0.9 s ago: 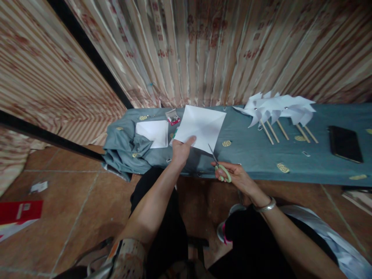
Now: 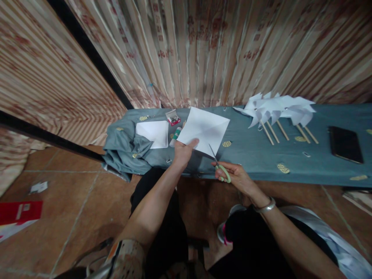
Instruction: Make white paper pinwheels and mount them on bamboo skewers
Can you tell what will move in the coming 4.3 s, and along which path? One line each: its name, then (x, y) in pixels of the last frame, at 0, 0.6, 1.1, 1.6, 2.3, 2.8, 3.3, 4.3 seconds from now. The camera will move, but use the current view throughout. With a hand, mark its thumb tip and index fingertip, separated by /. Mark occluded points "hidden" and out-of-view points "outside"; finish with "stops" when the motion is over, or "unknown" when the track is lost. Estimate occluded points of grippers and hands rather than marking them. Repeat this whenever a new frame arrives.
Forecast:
creased white paper square: (203, 130) (207, 133) (208, 134) (211, 136) stops
left hand: (201, 139)/(194, 133) (202, 142)/(198, 135) (203, 143)/(198, 136) (205, 144)/(201, 137) stops

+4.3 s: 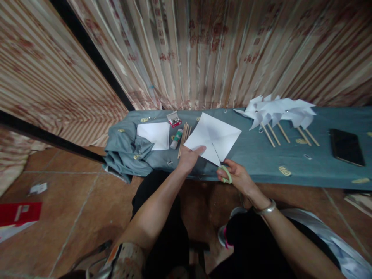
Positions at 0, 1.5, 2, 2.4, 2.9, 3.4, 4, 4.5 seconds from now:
creased white paper square: (213, 138) (226, 153) (232, 127) (212, 134) (198, 130) (202, 131) (206, 132) (207, 133)
green-handled scissors: (221, 164) (259, 142) (271, 135) (244, 137) (228, 163) (221, 172) (223, 172) (224, 171)
left hand: (206, 147)/(202, 140) (216, 157)/(213, 151) (220, 149)/(217, 145) (201, 139)/(198, 131) (186, 134)/(184, 127) (190, 135)/(184, 127) (194, 136)/(191, 129) (195, 135)/(191, 129)
right hand: (217, 171)/(217, 164) (242, 153)/(247, 143) (247, 135)/(254, 134) (226, 140)/(232, 138) (225, 167)/(215, 164) (222, 179)/(209, 175) (223, 177)/(212, 174) (223, 177)/(212, 174)

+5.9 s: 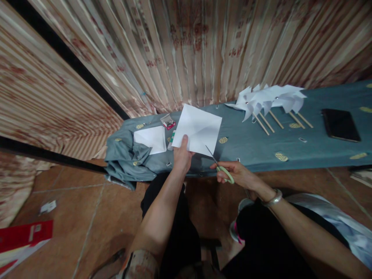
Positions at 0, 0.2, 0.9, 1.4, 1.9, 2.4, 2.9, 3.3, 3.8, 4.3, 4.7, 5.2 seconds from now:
creased white paper square: (197, 129) (197, 130) (202, 131) (204, 133) (204, 133) (207, 134) (208, 134) (208, 134) (208, 134) (208, 134) (208, 134) (203, 134)
left hand: (186, 135)/(184, 129) (187, 135)/(184, 130) (190, 136)/(185, 130) (191, 137)/(187, 131) (193, 136)/(190, 131) (195, 136)/(192, 132) (195, 137)/(192, 132) (196, 137)/(193, 132) (196, 137)/(193, 132) (197, 137)/(192, 132) (197, 137)/(191, 132) (191, 137)/(188, 131)

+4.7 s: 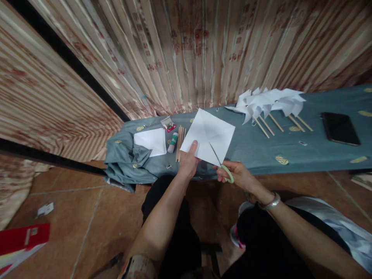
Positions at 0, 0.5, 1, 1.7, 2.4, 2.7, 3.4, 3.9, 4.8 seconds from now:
creased white paper square: (208, 136) (203, 137) (212, 148) (223, 156) (222, 159) (223, 159) (223, 140) (220, 136) (207, 139)
green-handled scissors: (221, 165) (222, 168) (260, 139) (247, 140) (243, 144) (243, 144) (249, 138) (246, 136) (234, 144)
left hand: (197, 140)/(192, 135) (192, 139)/(189, 134) (202, 146)/(199, 142) (216, 157)/(211, 152) (213, 153)/(208, 151) (213, 154)/(209, 152) (218, 150)/(216, 145) (230, 153)/(221, 146) (211, 147)/(201, 138)
right hand: (217, 171)/(213, 171) (220, 174)/(216, 175) (247, 145)/(245, 143) (234, 150)/(237, 146) (231, 150)/(233, 149) (230, 151)/(233, 149) (235, 139)/(238, 139) (232, 136)/(236, 137) (223, 146)/(224, 148)

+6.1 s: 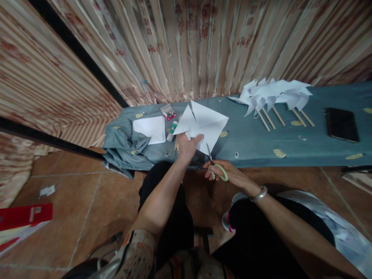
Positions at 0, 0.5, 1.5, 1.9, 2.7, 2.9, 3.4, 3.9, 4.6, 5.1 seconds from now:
creased white paper square: (201, 127) (201, 128) (200, 128) (200, 128) (203, 128) (203, 128) (205, 129) stops
green-handled scissors: (213, 164) (213, 163) (212, 163) (212, 163) (213, 161) (213, 160) (214, 160) (214, 159) stops
right hand: (208, 166)/(206, 172) (207, 168)/(206, 170) (205, 168)/(206, 170) (205, 167)/(206, 170) (206, 165)/(207, 168) (206, 165)/(207, 168) (207, 164)/(206, 165) (207, 163)/(209, 163) (206, 162)/(212, 162) (207, 160)/(212, 163)

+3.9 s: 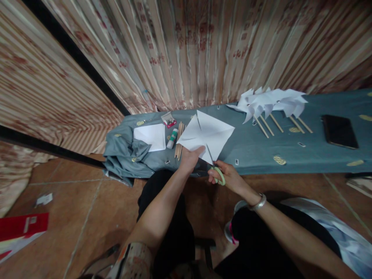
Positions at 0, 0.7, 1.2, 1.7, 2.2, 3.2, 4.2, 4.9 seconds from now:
creased white paper square: (206, 136) (207, 137) (207, 137) (207, 138) (206, 138) (198, 139) (199, 150) (199, 152)
green-handled scissors: (214, 167) (215, 165) (215, 164) (215, 164) (215, 163) (236, 160) (233, 134) (221, 130)
left hand: (206, 146)/(198, 136) (207, 147)/(201, 139) (208, 149)/(202, 143) (207, 148)/(201, 141) (207, 148)/(202, 140) (201, 148)/(193, 138) (200, 164)/(193, 148) (205, 184)/(200, 170)
right hand: (207, 171)/(209, 170) (206, 170)/(213, 170) (207, 168)/(213, 170) (206, 168)/(213, 170) (205, 168)/(211, 168) (229, 170)/(233, 164) (234, 136)/(238, 134) (226, 132)/(228, 130)

